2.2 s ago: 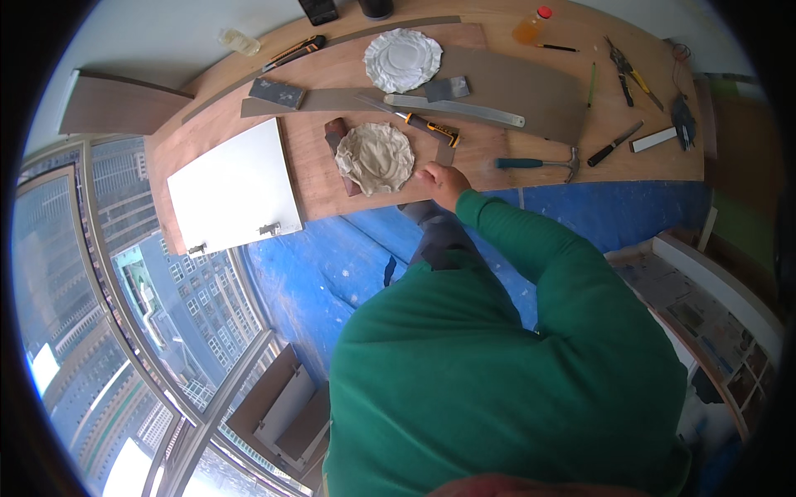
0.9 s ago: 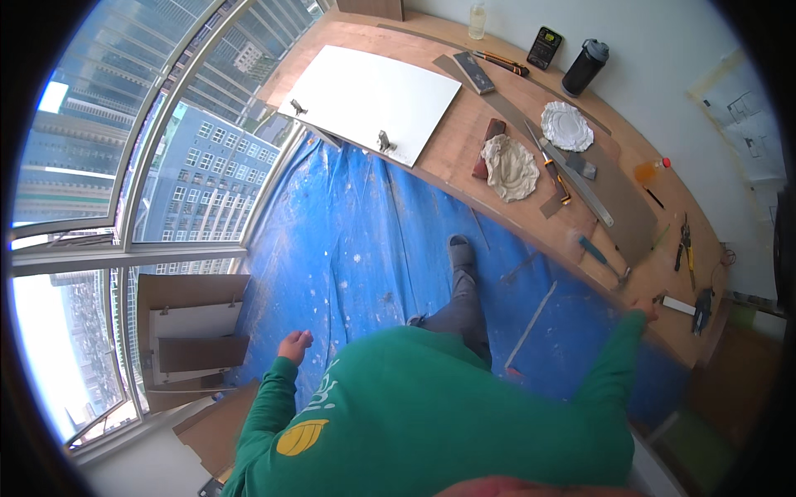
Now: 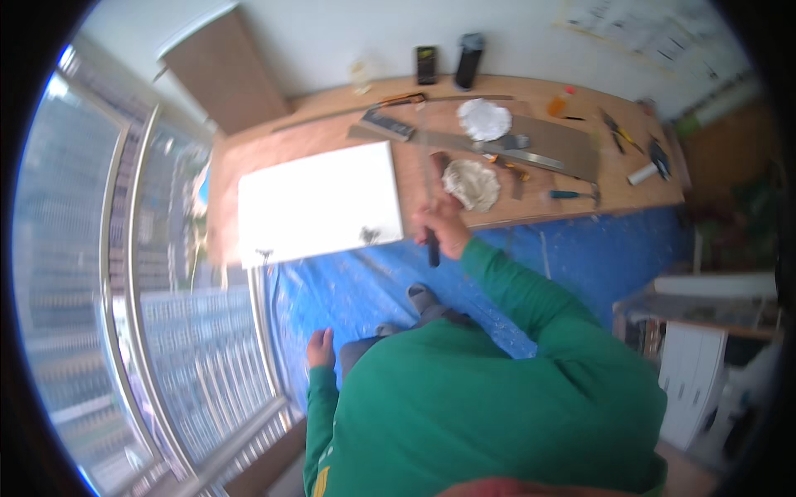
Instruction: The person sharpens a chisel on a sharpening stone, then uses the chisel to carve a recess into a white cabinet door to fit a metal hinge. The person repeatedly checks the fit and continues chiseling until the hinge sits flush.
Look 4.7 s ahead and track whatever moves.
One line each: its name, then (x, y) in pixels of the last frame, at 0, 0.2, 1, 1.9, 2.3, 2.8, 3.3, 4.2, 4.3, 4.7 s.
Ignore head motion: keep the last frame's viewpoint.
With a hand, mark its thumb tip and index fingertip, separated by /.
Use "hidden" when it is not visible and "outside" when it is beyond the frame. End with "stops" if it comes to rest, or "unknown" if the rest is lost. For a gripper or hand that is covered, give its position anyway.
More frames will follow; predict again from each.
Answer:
flat metal file with black handle: (429, 205) (419, 205) (373, 295) (391, 247) (386, 252) stops
left hand: (329, 330)/(329, 332) (321, 285)/(320, 286) (359, 190)/(355, 169) stops
right hand: (415, 214)/(417, 214) (412, 220)/(412, 232) (399, 300)/(391, 302) (402, 243)/(399, 252) (401, 253)/(397, 261) (396, 247)/(400, 253) (393, 258)/(391, 264) (389, 277)/(396, 257) (390, 274)/(397, 254) (393, 271)/(399, 250)

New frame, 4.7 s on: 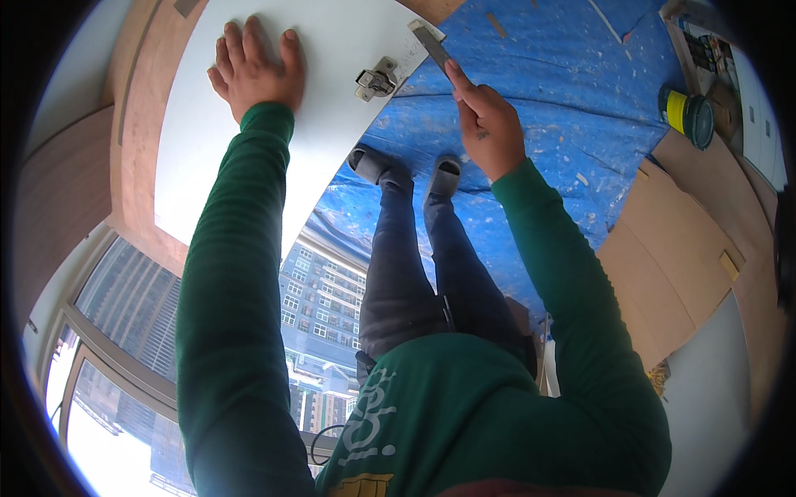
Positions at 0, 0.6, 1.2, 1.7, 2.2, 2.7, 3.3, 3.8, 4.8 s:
flat metal file with black handle: (463, 91) (479, 82) (476, 106) (469, 84) (468, 75) (473, 112) (465, 74) (468, 107) (461, 82)
right hand: (460, 101)/(449, 62) (471, 93)/(466, 56) (472, 116)/(461, 79) (464, 94)/(452, 58) (461, 88)/(450, 50) (466, 118)/(456, 84) (460, 87)/(449, 50) (461, 112)/(452, 79) (459, 100)/(447, 61)

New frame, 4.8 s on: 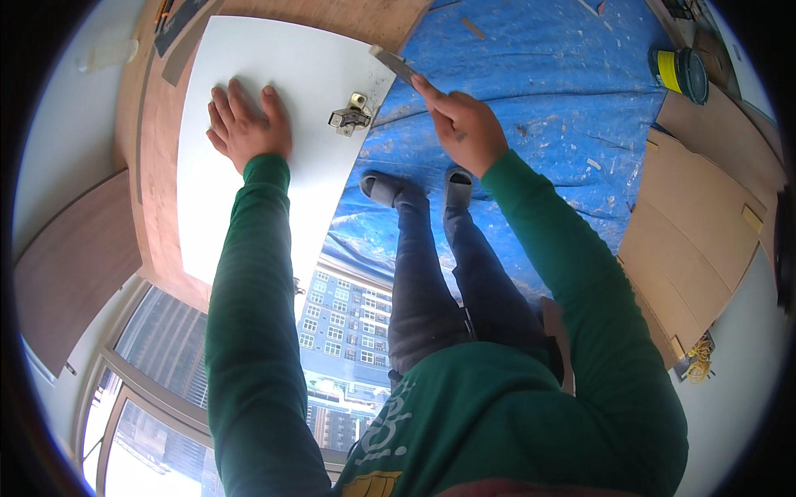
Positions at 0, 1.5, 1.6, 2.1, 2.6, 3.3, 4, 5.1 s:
flat metal file with black handle: (434, 97) (445, 89) (447, 109) (445, 68) (462, 71) (454, 103) (435, 68) (448, 70)
right hand: (437, 114)/(414, 81) (448, 104)/(427, 71) (447, 122)/(427, 90) (408, 54)/(410, 56) (429, 46)/(438, 62) (441, 85)/(431, 95) (423, 71)/(436, 82) (416, 69)/(412, 61)

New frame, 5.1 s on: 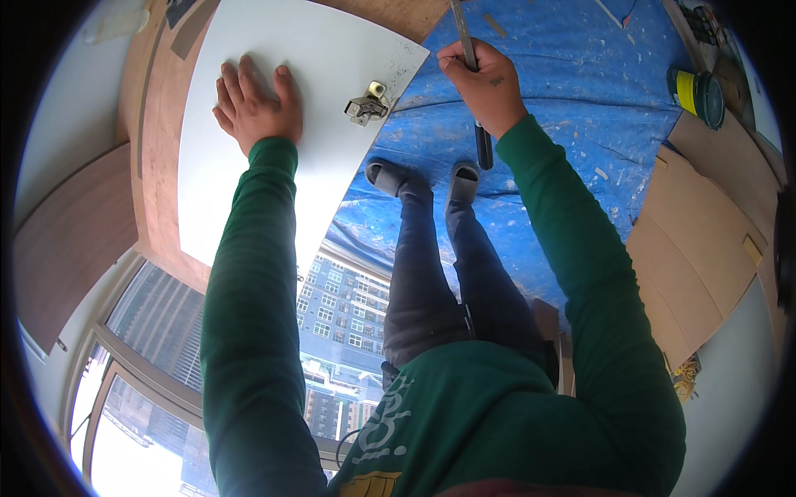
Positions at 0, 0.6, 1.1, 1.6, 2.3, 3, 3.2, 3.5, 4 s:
flat metal file with black handle: (473, 67) (468, 67) (482, 82) (454, 60) (452, 58) (467, 74) (466, 64) (475, 84) (467, 83)
right hand: (439, 62)/(435, 54) (444, 63)/(444, 59) (470, 77)/(457, 57) (444, 64)/(449, 68) (439, 62)/(445, 68) (426, 65)/(445, 66) (434, 46)/(443, 56) (457, 69)/(459, 80) (449, 62)/(453, 71)

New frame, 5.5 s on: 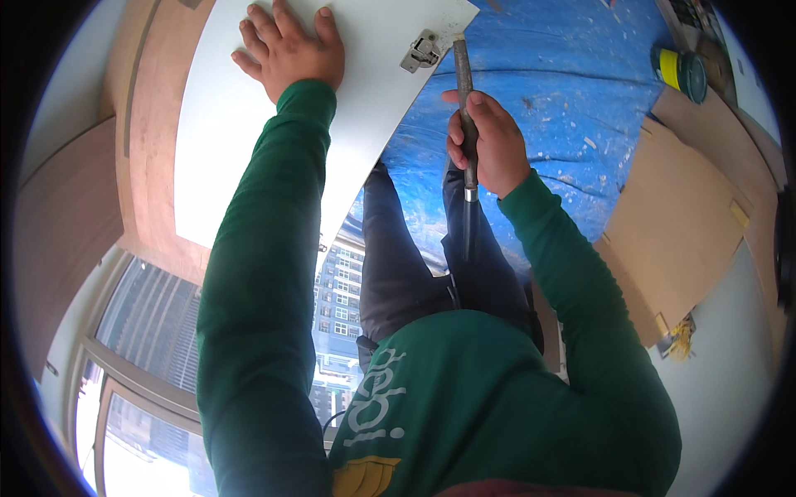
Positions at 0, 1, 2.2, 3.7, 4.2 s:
flat metal file with black handle: (469, 139) (523, 211) (501, 168) (446, 140) (447, 131)
left hand: (325, 12)/outside (479, 172)/(474, 164) (418, 201)/(440, 181) outside/(411, 2) outside/(409, 3)
right hand: (477, 91)/(444, 103) (542, 178)/(513, 191) (504, 134)/(495, 140) (442, 107)/(446, 126) (441, 103)/(445, 120)

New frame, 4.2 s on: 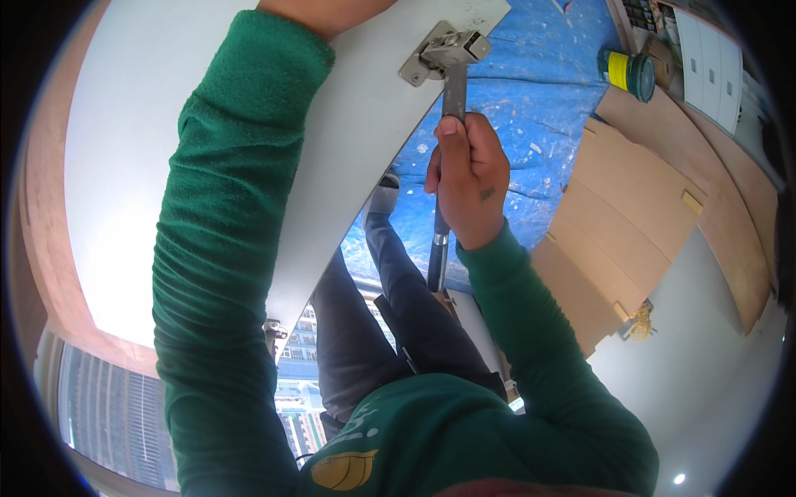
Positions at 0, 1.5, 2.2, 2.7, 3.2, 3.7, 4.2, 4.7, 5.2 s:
flat metal file with black handle: (449, 164) (443, 156) (446, 157) (448, 163) (448, 174) (451, 133) (448, 165) (452, 155) (454, 136)
right hand: (442, 123)/(444, 147) (439, 114)/(437, 143) (440, 109)/(439, 138) (441, 118)/(441, 147) (442, 132)/(442, 160) (445, 88)/(443, 116) (444, 114)/(442, 141) (451, 104)/(448, 138) (449, 83)/(449, 117)

